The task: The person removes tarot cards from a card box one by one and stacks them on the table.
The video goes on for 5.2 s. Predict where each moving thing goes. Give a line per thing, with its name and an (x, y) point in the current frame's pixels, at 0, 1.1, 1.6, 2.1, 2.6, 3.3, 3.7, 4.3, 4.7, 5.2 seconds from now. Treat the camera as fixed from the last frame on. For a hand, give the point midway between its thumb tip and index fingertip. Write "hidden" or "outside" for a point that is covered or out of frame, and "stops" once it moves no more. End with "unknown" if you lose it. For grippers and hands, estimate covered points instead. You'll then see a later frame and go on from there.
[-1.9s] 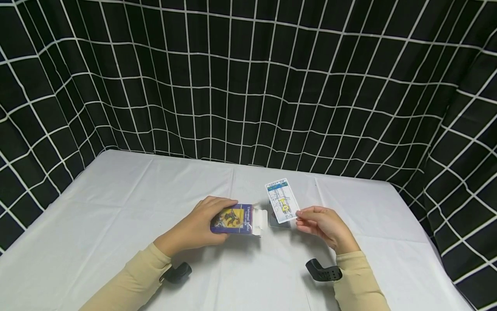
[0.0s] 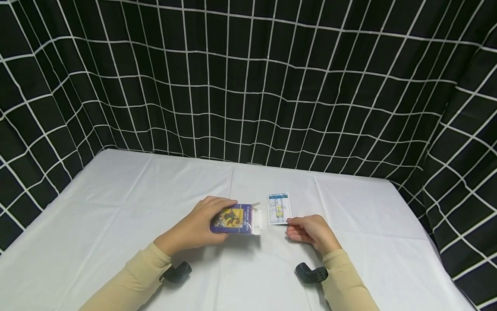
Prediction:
right hand: (294, 216) (295, 221) (295, 223) (296, 214) (285, 208) (275, 210) (273, 211) (271, 212) (271, 215) (276, 212)

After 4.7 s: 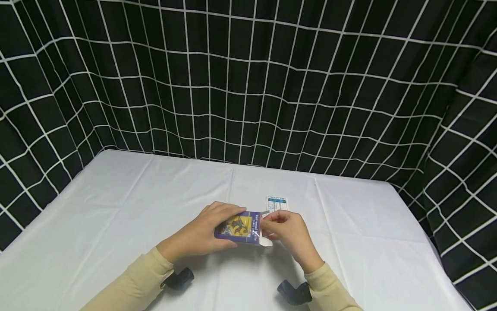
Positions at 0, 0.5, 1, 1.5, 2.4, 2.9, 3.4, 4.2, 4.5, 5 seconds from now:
purple tarot card box: (239, 226) (237, 225) (237, 225) (235, 223) (231, 218) stops
Lovers tarot card with red wings: (262, 226) (265, 230) (268, 230) (267, 228) (275, 224) (286, 214) (289, 208) (288, 199) (285, 199) (282, 200)
left hand: (252, 220) (252, 219) (251, 218) (250, 218) (246, 213) stops
right hand: (271, 217) (276, 214) (283, 213) (289, 214) (300, 209) (312, 206) (315, 204) (308, 210) (302, 210) (300, 209)

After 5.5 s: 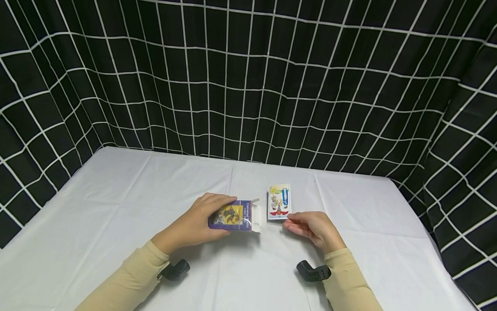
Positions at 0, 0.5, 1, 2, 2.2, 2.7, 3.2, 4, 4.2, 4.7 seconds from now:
right hand: (295, 211) (294, 214) (295, 215) (297, 219) (296, 220) (297, 219) (297, 220) (290, 205) (285, 205) (278, 206)

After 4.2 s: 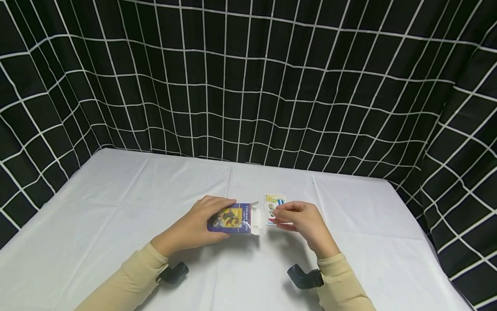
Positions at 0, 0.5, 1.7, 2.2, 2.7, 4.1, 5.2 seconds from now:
Hanged Man tarot card: hidden hidden hidden (259, 222) (263, 222) (279, 217) (290, 206)
right hand: (283, 207) (276, 208) (267, 211) (269, 213) (278, 207) (305, 201) (316, 197)

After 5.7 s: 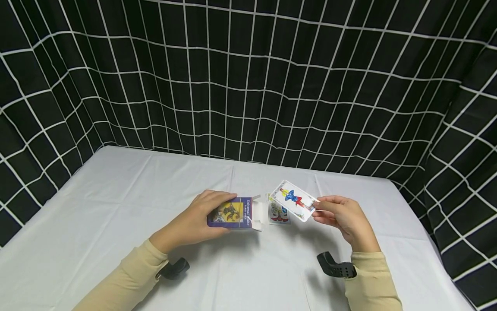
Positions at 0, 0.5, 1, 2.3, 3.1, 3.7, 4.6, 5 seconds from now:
Hanged Man tarot card: (294, 200) (292, 194) (285, 193) (281, 206) (279, 207) (278, 208) (278, 202) (278, 202)
right hand: (318, 198) (310, 204) (301, 205) (297, 214) (295, 217) (295, 219) (291, 200) (279, 207)

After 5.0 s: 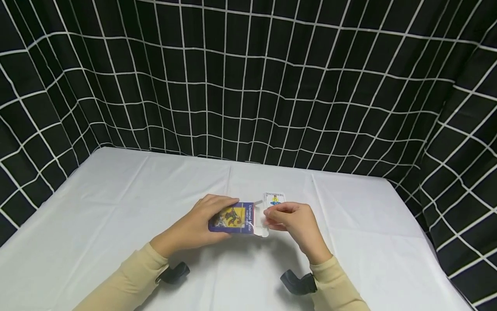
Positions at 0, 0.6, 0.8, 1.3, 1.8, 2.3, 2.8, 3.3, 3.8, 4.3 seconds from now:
Death tarot card with black flag: hidden hidden hidden (258, 222) (259, 225) (263, 222) (266, 221) (270, 220) (273, 220) (277, 219)
right hand: (276, 207) (269, 209) (269, 209) (269, 211) (271, 209) (278, 207) (288, 205) (295, 205) (299, 206) (304, 207)

